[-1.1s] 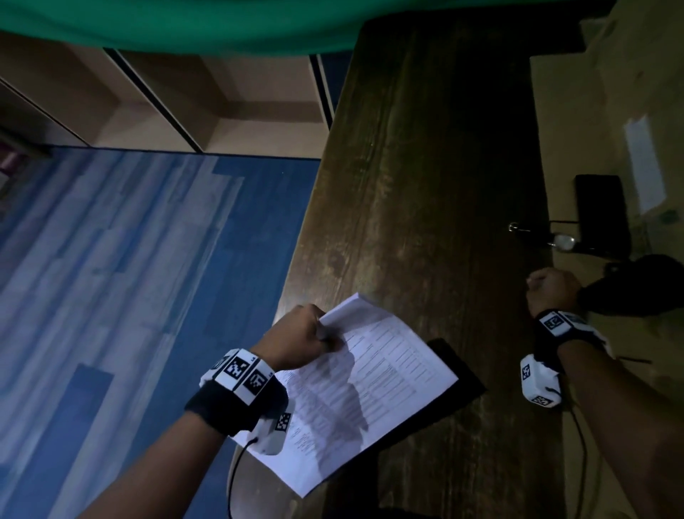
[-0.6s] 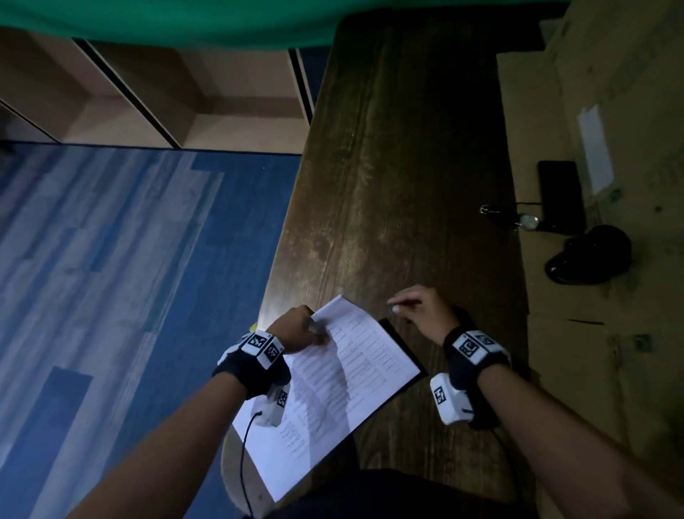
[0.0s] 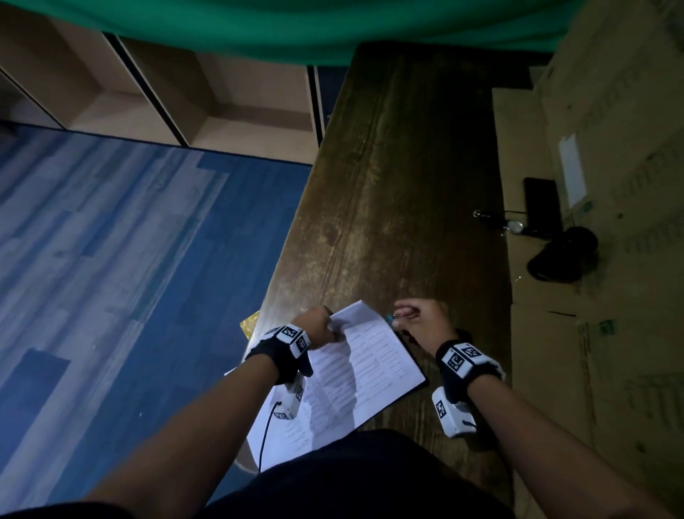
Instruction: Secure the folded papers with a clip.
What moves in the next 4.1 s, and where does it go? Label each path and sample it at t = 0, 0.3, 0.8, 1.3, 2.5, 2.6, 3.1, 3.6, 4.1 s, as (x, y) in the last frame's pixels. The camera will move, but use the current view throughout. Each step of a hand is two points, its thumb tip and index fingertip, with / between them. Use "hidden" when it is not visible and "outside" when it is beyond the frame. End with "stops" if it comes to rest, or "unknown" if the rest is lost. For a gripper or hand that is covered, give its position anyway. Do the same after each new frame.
white printed papers: (337, 383) (337, 384) (339, 383) (339, 384) (337, 380) (338, 380) (357, 363) (353, 321) (339, 229)
small teal binder clip: (390, 319) (394, 323) (400, 326) (400, 329) (390, 324) (390, 323) (414, 308) (392, 253) (351, 172)
left hand: (344, 336)/(326, 325) (341, 336)/(329, 330) (344, 334)/(329, 331) (346, 334)/(329, 326) (341, 327)/(326, 325) (342, 327)/(327, 326) (336, 341)/(328, 340) (307, 325)/(301, 326) (305, 254)/(288, 240)
right hand: (396, 325)/(395, 305) (397, 329)/(397, 313) (408, 331)/(404, 322) (412, 334)/(405, 329) (397, 324)/(393, 318) (392, 328)/(390, 318) (394, 316)/(397, 314) (432, 301)/(434, 301) (353, 290)/(368, 265)

